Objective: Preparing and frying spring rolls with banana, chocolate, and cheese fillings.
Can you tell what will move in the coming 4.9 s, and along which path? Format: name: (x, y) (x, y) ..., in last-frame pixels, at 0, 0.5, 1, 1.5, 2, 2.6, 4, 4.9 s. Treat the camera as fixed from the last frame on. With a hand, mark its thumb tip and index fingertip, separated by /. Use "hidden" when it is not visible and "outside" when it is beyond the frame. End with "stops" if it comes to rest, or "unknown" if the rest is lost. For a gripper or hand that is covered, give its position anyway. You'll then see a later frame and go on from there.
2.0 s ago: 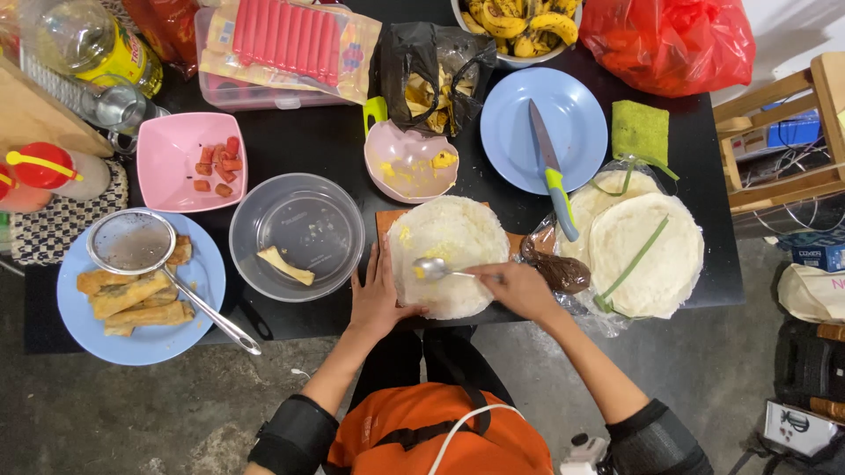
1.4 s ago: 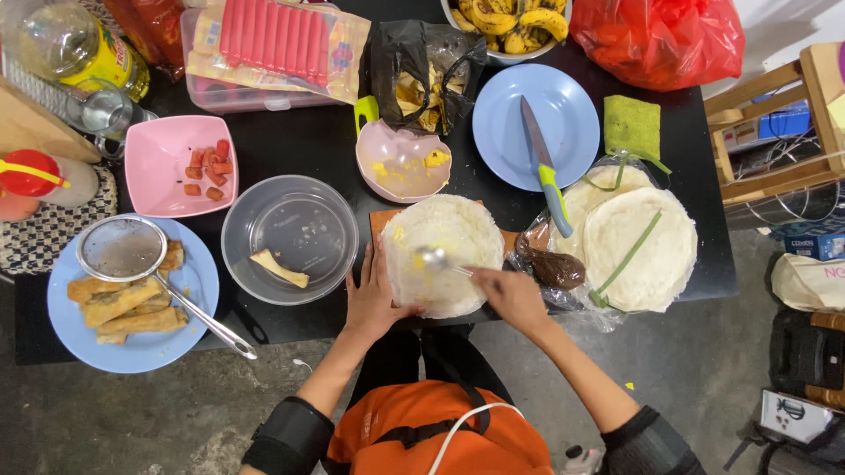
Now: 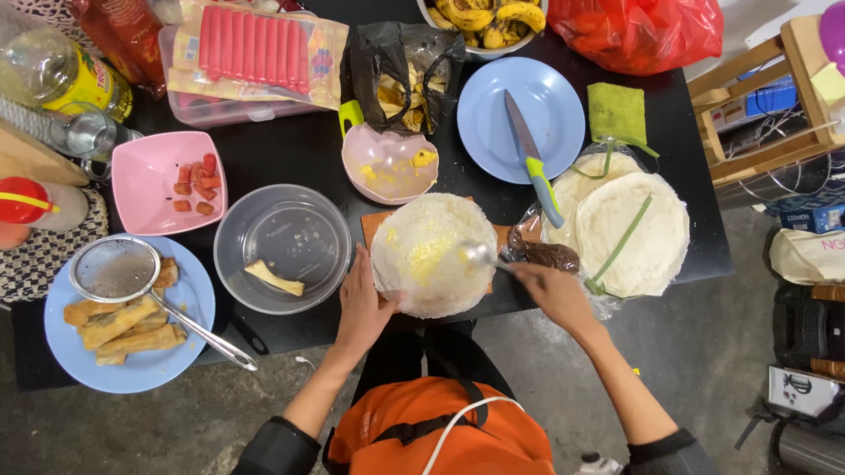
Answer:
metal spoon: (492, 261) (494, 261) (484, 265) (490, 265) (429, 258) (445, 277) (443, 232) (432, 186)
round spring roll wrapper: (433, 256) (436, 256) (458, 264) (467, 263) (448, 265) (442, 257) stops
left hand: (409, 302)/(363, 251) (399, 284)/(373, 250) (416, 274)/(408, 269) (433, 289)/(448, 255) (426, 300)/(386, 258) (435, 326)/(388, 259) (424, 292)/(379, 241) (358, 304)/(344, 269)
right hand: (519, 273)/(514, 265) (518, 291)/(513, 277) (509, 295)/(504, 280) (515, 293)/(508, 277) (459, 272)/(439, 258) (477, 296)/(459, 275) (477, 251)/(476, 243) (471, 218)/(459, 200)

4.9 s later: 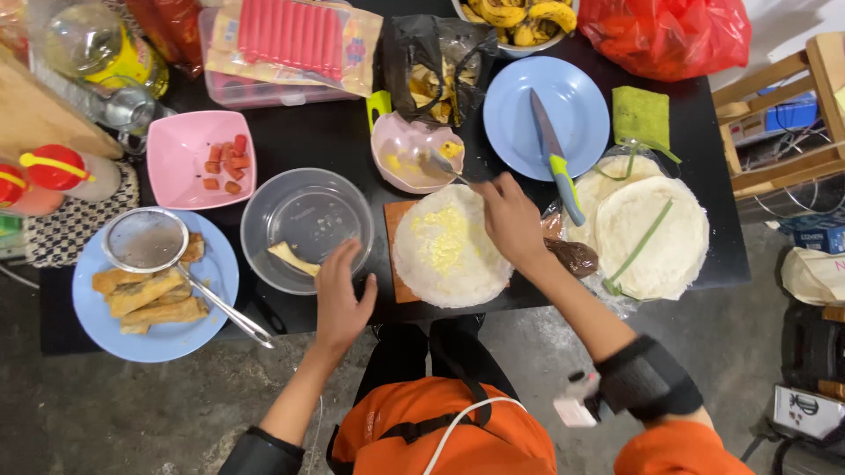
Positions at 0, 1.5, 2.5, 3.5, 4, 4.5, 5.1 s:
metal spoon: (452, 172) (412, 175) stops
banana slice: (293, 260) (305, 266) (313, 255) (461, 255) (467, 268) (471, 274) (471, 274)
left hand: (374, 281)/(362, 245) (318, 274)/(287, 246) (309, 261)/(302, 257) (446, 263)/(446, 249) (450, 275)/(449, 259) (458, 295)/(453, 277) (505, 302)/(505, 280)
right hand: (490, 203)/(479, 185) (373, 228)/(376, 219) (327, 263)/(327, 251) (483, 258)/(479, 247) (487, 272)/(483, 261) (526, 265)/(532, 240) (581, 266)/(575, 257)

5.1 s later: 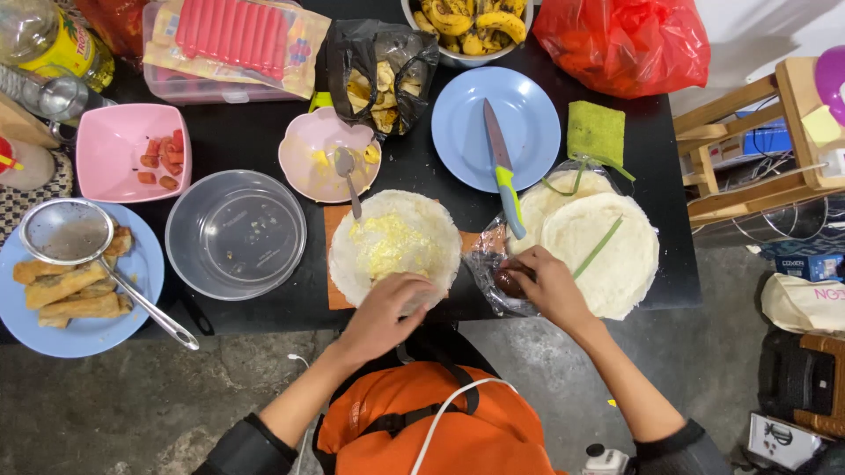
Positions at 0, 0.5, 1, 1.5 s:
plastic bag of chocolate spread: (514, 278) (458, 306) (432, 326) (420, 319)
left hand: (425, 306)/(427, 284) (474, 333)/(478, 288) (440, 350)/(449, 310) (428, 342)/(431, 329)
right hand: (511, 274)/(507, 265) (460, 310)/(451, 283) (421, 319)/(411, 323) (419, 291)/(420, 296)

